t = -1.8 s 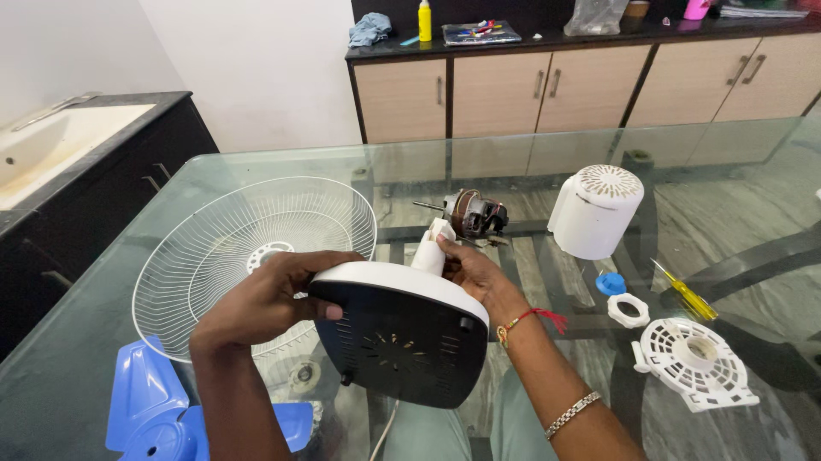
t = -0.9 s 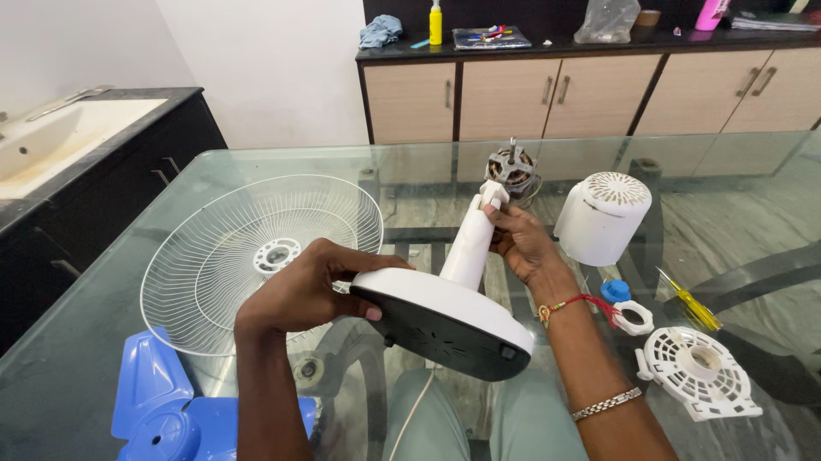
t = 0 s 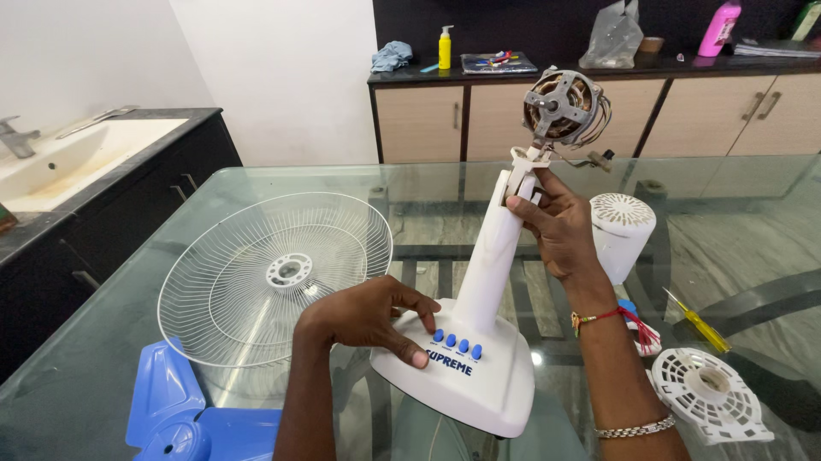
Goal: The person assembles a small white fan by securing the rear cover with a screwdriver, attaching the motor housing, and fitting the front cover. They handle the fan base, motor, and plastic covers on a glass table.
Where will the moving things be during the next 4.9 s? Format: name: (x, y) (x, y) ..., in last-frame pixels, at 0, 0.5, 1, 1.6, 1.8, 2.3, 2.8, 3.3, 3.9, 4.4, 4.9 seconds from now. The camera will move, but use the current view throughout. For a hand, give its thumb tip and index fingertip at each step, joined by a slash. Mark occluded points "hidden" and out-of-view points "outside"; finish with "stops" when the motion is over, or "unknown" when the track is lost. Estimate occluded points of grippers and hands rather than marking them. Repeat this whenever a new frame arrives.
white fan stand with exposed motor: (493, 256) (500, 248) (514, 235) (528, 221) (503, 225) (489, 226) (488, 227) (486, 238) (486, 241) (488, 232) (488, 230)
left hand: (423, 369)/(432, 332) (433, 377)/(433, 302) (440, 324)/(441, 285) (460, 403)/(446, 364) (489, 420)/(461, 399) (584, 423)/(582, 399) (632, 361)/(620, 354) (534, 338)/(540, 327) (489, 263)/(465, 220) (487, 269)/(474, 213) (490, 259)/(481, 216)
right hand: (510, 202)/(518, 162) (508, 203)/(520, 156) (513, 200)/(534, 149) (528, 189)/(543, 153) (507, 192)/(522, 166) (496, 194)/(510, 161) (488, 197)/(501, 167) (485, 210)/(495, 180) (488, 215)/(499, 187) (501, 273)/(530, 184) (542, 201)/(576, 176)

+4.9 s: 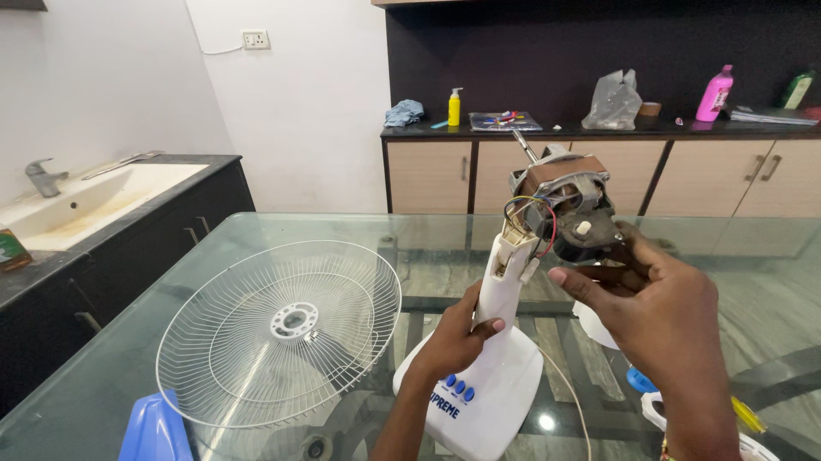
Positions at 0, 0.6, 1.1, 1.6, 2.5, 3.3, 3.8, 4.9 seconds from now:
left hand: (502, 322)/(492, 277) (494, 328)/(480, 293) (496, 350)/(468, 315) (519, 314)/(458, 247) (524, 294)/(458, 218) (516, 302)/(473, 238) (514, 298)/(485, 245) (555, 310)/(539, 240)
right hand: (555, 272)/(587, 247) (593, 263)/(633, 205) (613, 241)/(644, 206) (620, 225)/(638, 222) (616, 285)/(613, 278) (629, 241)/(661, 215) (601, 178)/(613, 176) (610, 197)/(613, 199)

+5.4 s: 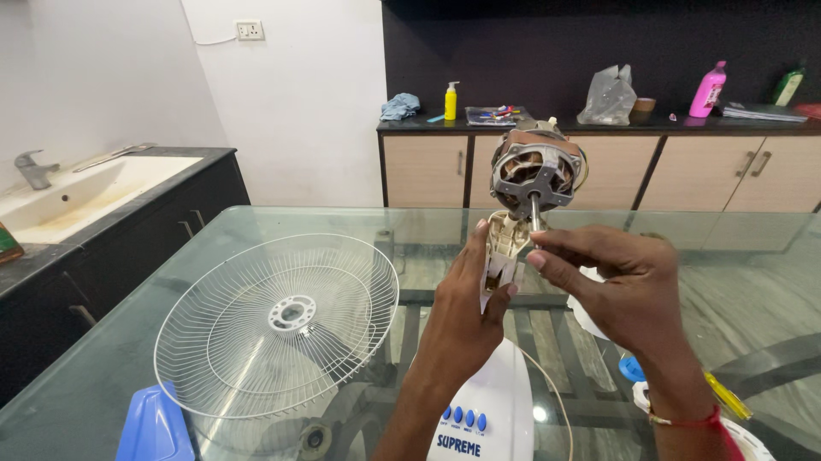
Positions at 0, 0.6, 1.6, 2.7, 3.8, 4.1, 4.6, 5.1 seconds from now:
white fan stand with exposed motor: (496, 288) (499, 288) (500, 290) (489, 285) (474, 288) (479, 290) (471, 291) (476, 299)
left hand: (517, 283)/(481, 217) (541, 285)/(499, 202) (533, 282)/(482, 208) (517, 290)/(502, 252) (477, 274)/(477, 247) (485, 274)/(473, 248) (499, 283)/(444, 266) (479, 314)/(462, 264)
right hand: (537, 258)/(538, 233) (623, 230)/(642, 217) (618, 260)/(631, 232) (511, 290)/(523, 253) (480, 320)/(502, 259) (475, 326)/(501, 255) (484, 322)/(489, 251) (460, 326)/(497, 258)

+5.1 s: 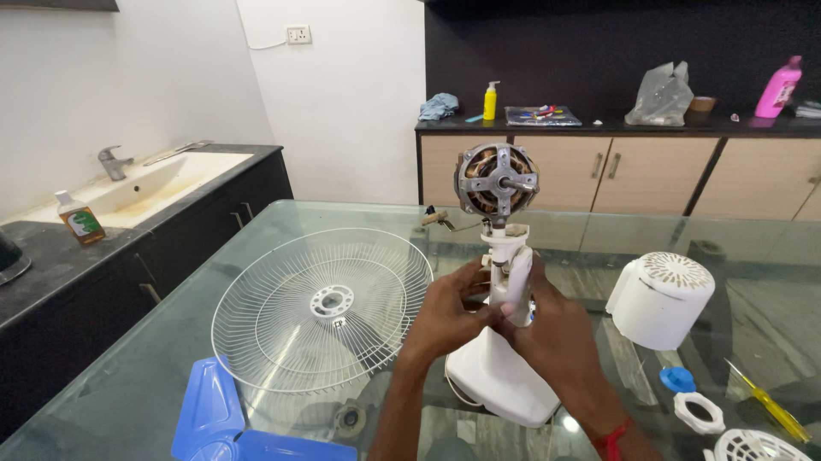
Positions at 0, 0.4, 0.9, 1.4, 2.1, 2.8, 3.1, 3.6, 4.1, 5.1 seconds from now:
white fan stand with exposed motor: (511, 289) (519, 284) (518, 288) (523, 295) (526, 295) (531, 288) (529, 286) (516, 301) (514, 306) (515, 295)
white vented motor housing cover: (661, 300) (661, 300) (661, 300) (661, 300) (661, 300) (686, 269) (717, 238) (738, 215) (717, 238) (657, 259)
left hand: (513, 303)/(498, 255) (532, 294)/(516, 254) (533, 298)/(509, 251) (523, 318)/(489, 251) (546, 340)/(509, 268) (560, 309)/(519, 252) (561, 306)/(521, 263) (534, 329)/(512, 272) (512, 344)/(477, 290) (606, 334)/(614, 319)
right hand: (493, 315)/(533, 250) (501, 316)/(532, 244) (507, 320)/(527, 259) (593, 301)/(602, 273) (662, 307)/(719, 249) (668, 271)/(742, 239) (756, 245)/(779, 214) (811, 233)/(786, 197) (814, 221)/(752, 205) (720, 220)/(661, 238)

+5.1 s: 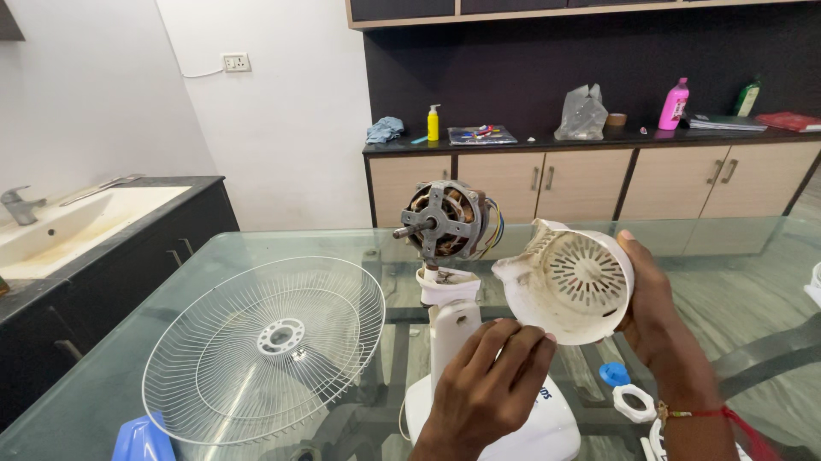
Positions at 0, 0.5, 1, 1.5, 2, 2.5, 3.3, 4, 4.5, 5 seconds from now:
white fan stand with exposed motor: (454, 328) (454, 328) (454, 328) (453, 326) (447, 335) (448, 342) stops
white vented motor housing cover: (567, 282) (592, 306) (593, 283) (565, 248) (558, 244) (578, 245) (566, 246) (548, 245) (528, 242) (513, 244)
left hand: (538, 354)/(543, 339) (520, 335)/(511, 331) (516, 319)/(498, 301) (491, 305)/(424, 275) (477, 315)/(449, 288) (481, 340)/(458, 297) (480, 348)/(459, 295) (466, 323)/(442, 275) (454, 311)/(427, 252) (454, 310)/(415, 250)
right hand: (629, 236)/(584, 255) (642, 393)/(667, 217) (628, 345)/(643, 238) (630, 252)/(591, 245) (617, 258)/(581, 245) (638, 266)/(597, 231) (621, 266)/(580, 231) (599, 266)/(570, 230) (589, 266)/(560, 245) (578, 276)/(554, 237)

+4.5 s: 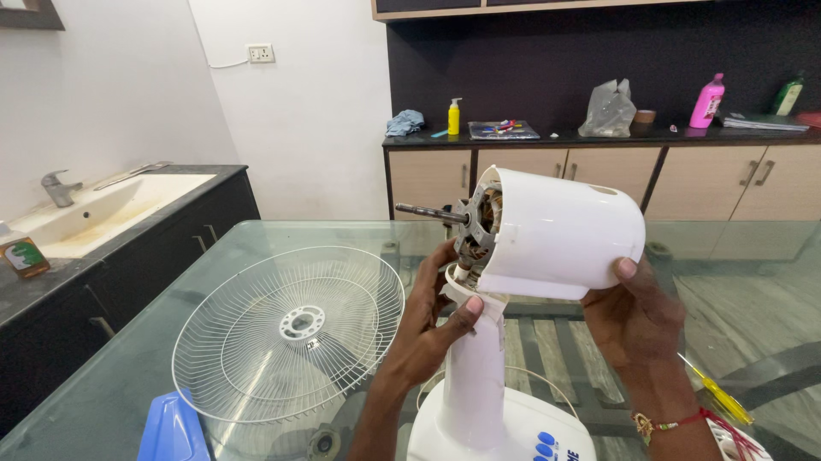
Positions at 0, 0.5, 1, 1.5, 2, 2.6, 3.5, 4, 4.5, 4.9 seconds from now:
white vented motor housing cover: (559, 234) (544, 236) (657, 231) (629, 251) (588, 263) (618, 247) (599, 235) (593, 235) (607, 238) (600, 255)
left hand: (482, 301)/(454, 243) (483, 300)/(442, 240) (501, 296)/(444, 234) (511, 305)/(472, 245) (510, 307)/(468, 243) (498, 312)/(461, 243) stops
right hand: (623, 261)/(591, 240) (611, 271)/(584, 231) (738, 265)/(700, 220) (691, 278)/(658, 243) (627, 287)/(586, 253) (683, 283)/(649, 242) (663, 257)/(631, 230) (647, 272)/(611, 229) (669, 276)/(634, 225) (664, 289)/(625, 246)

